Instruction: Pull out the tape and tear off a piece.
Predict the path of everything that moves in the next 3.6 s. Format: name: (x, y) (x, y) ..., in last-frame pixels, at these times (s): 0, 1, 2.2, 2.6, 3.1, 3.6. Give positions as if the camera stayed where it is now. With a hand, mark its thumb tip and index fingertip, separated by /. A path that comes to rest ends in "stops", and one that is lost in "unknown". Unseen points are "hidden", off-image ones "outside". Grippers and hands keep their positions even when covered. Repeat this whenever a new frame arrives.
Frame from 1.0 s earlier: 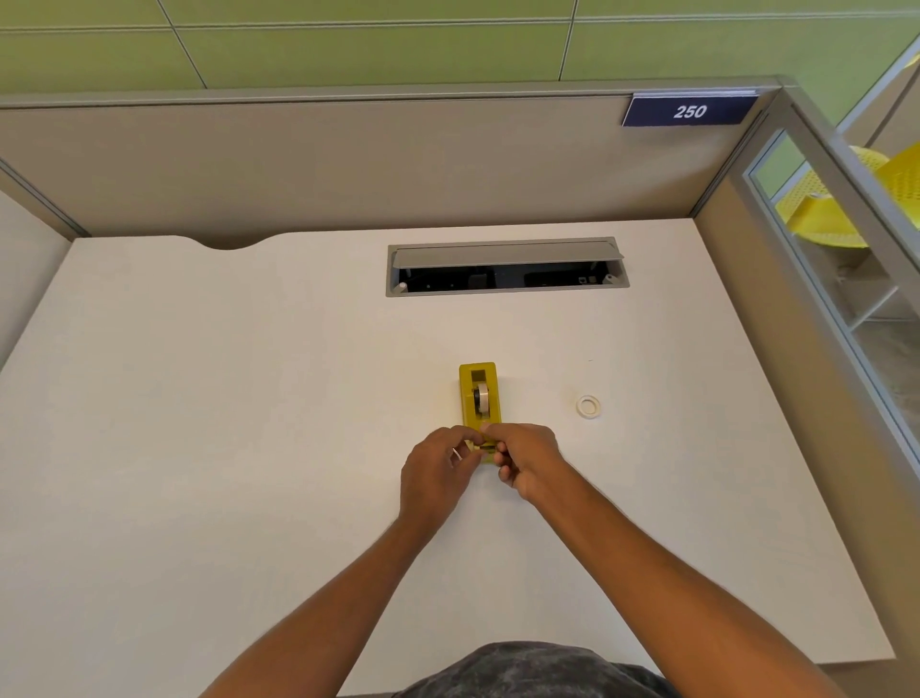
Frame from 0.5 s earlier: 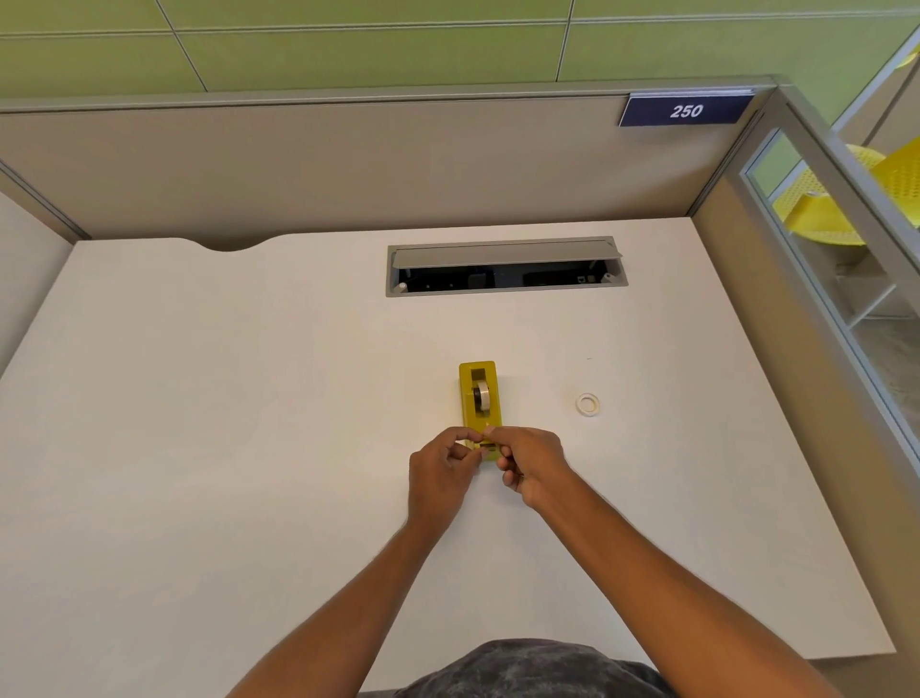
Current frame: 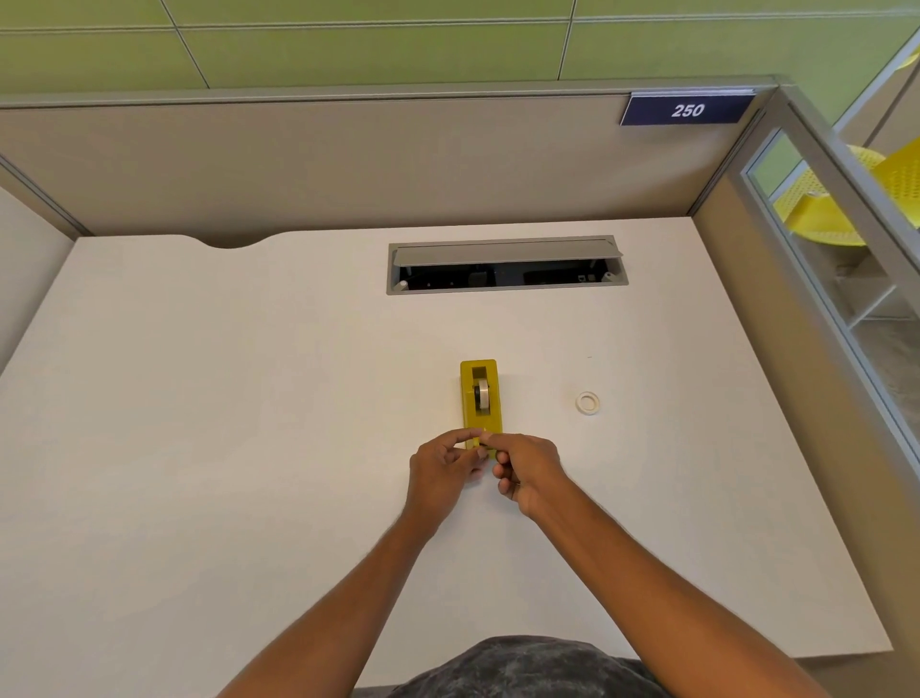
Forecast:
piece of clear tape: (484, 442) (488, 456) (487, 460) (482, 483) (487, 497) (492, 512)
left hand: (481, 447)/(481, 430) (466, 448)/(483, 433) (491, 440)/(483, 435) (491, 441)/(483, 436) (484, 462)/(480, 434) (449, 482)/(442, 460)
right hand: (484, 440)/(488, 449) (485, 456)/(489, 464) (489, 461)/(487, 469) (484, 494)/(485, 497) (487, 497)/(489, 512) (499, 517)/(493, 521)

